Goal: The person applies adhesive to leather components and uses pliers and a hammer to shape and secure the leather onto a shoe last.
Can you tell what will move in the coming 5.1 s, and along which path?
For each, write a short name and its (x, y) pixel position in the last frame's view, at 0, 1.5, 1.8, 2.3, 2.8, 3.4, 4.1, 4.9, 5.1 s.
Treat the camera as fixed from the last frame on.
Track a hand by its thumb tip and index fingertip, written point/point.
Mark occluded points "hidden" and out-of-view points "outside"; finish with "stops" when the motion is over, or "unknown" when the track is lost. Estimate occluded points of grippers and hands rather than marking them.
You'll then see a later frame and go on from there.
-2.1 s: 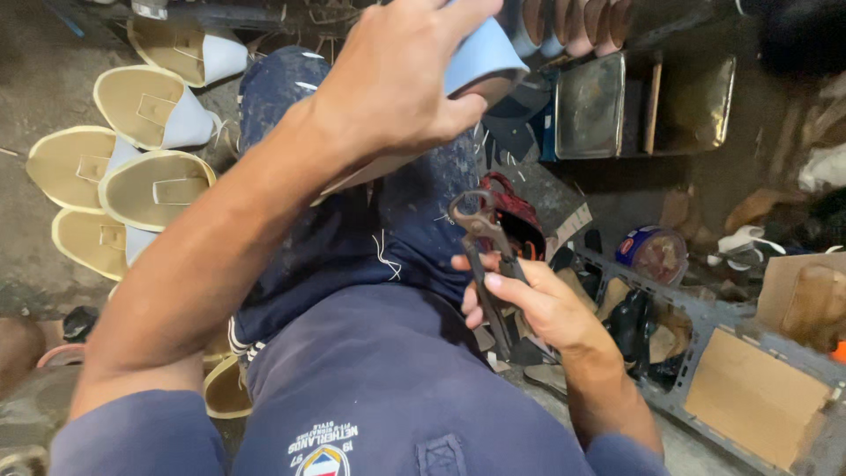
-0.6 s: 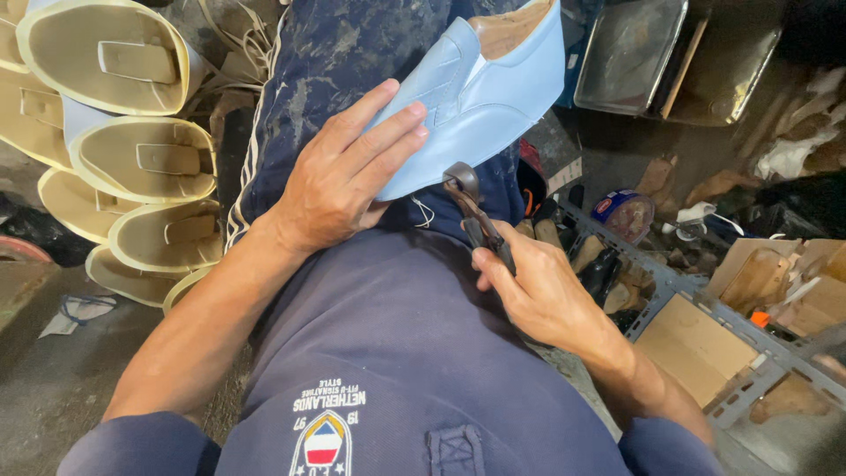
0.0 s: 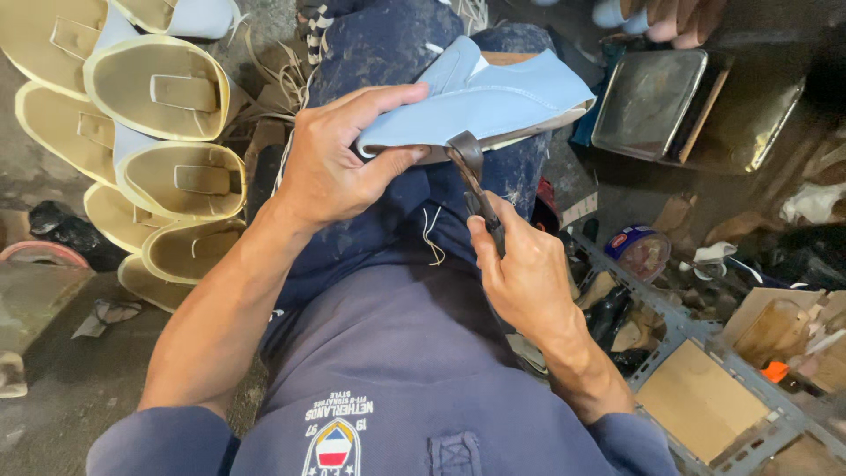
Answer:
light blue shoe on a last: (476, 103) (491, 91) (487, 88) (483, 89) (393, 84) (488, 101) (490, 107) (500, 69) (463, 93)
metal pincer pliers: (477, 192) (468, 182) (473, 177) (476, 144) (508, 228) (545, 179) (557, 174) (550, 200) (575, 160)
left hand: (426, 149)/(422, 94) (448, 131)/(427, 62) (432, 106)/(422, 56) (418, 116)/(424, 57) (576, 95)/(634, 91) (507, 150)/(521, 61) (500, 149)/(512, 81) (522, 103)/(537, 43) (518, 93)/(448, 79)
right hand: (477, 225)/(482, 197) (472, 202)/(472, 193) (475, 223)/(488, 155) (483, 178)/(488, 151) (498, 242)/(499, 203) (539, 210)/(543, 171) (549, 214)/(553, 183) (548, 225)/(529, 208) (569, 187)/(553, 162)

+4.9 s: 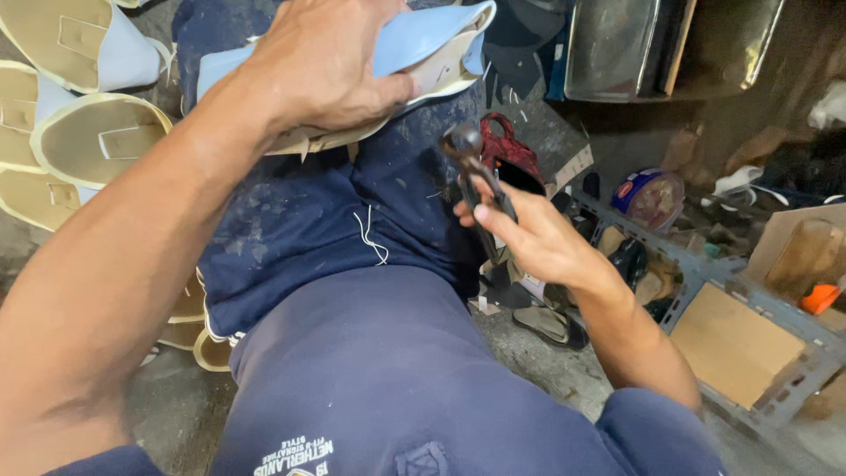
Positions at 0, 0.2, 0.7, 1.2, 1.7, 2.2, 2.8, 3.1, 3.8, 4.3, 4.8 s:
light blue shoe on a last: (383, 59) (358, 93) (362, 131) (362, 103) (359, 69) (353, 87) (341, 130) (349, 98) (372, 58) (370, 59) (374, 74)
metal pincer pliers: (478, 182) (494, 134) (511, 167) (510, 135) (506, 109) (470, 176) (476, 179) (473, 136) (467, 97) (460, 104) (457, 101)
left hand: (415, 90)/(417, 21) (415, 78)/(339, 81) (418, 130)/(429, 87) (422, 133)/(421, 53) (417, 119)/(417, 25) (416, 116)/(407, 55) (414, 113)/(420, 87) (413, 120)/(405, 59) (416, 80)/(418, 10) (410, 93)/(407, 28) (412, 84)/(373, 46)
right hand: (479, 210)/(463, 194) (490, 166)/(477, 141) (519, 205)/(513, 158) (512, 174)/(512, 181) (505, 141)/(497, 159) (477, 201)/(467, 175) (478, 216)/(476, 202) (471, 180)/(472, 179) (469, 133)/(463, 128) (466, 151)/(467, 161) (466, 142)/(453, 137)

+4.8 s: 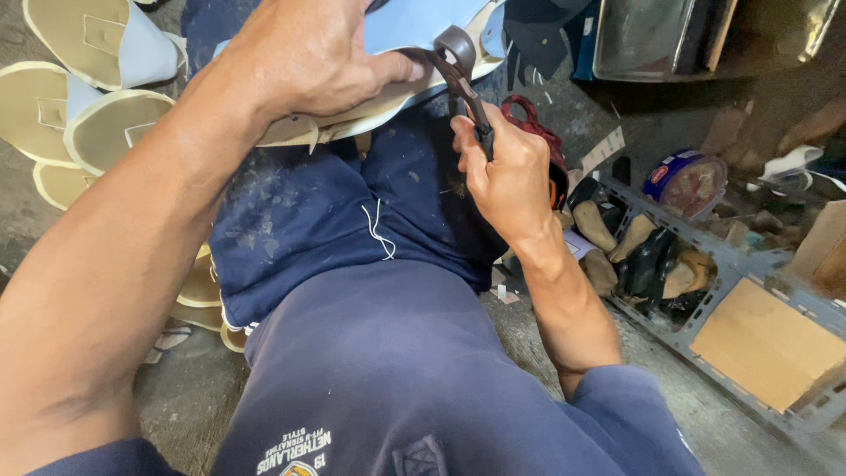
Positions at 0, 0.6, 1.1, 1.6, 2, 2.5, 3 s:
light blue shoe on a last: (377, 66) (370, 96) (365, 85) (364, 100) (365, 86) (371, 91) (404, 159)
metal pincer pliers: (464, 93) (461, 152) (459, 142) (462, 89) (451, 96) (462, 100) (560, 122)
left hand: (416, 76)/(375, 36) (404, 127)/(437, 46) (437, 81)/(394, 59) (420, 74)/(354, 55) (414, 82)/(401, 47) (403, 93)/(407, 48) (418, 249)/(422, 220)
right hand: (473, 136)/(461, 131) (464, 166)/(465, 160) (466, 177)/(472, 184) (473, 133)/(491, 89) (465, 139)/(487, 97) (454, 139)/(469, 93) (532, 135)/(533, 110)

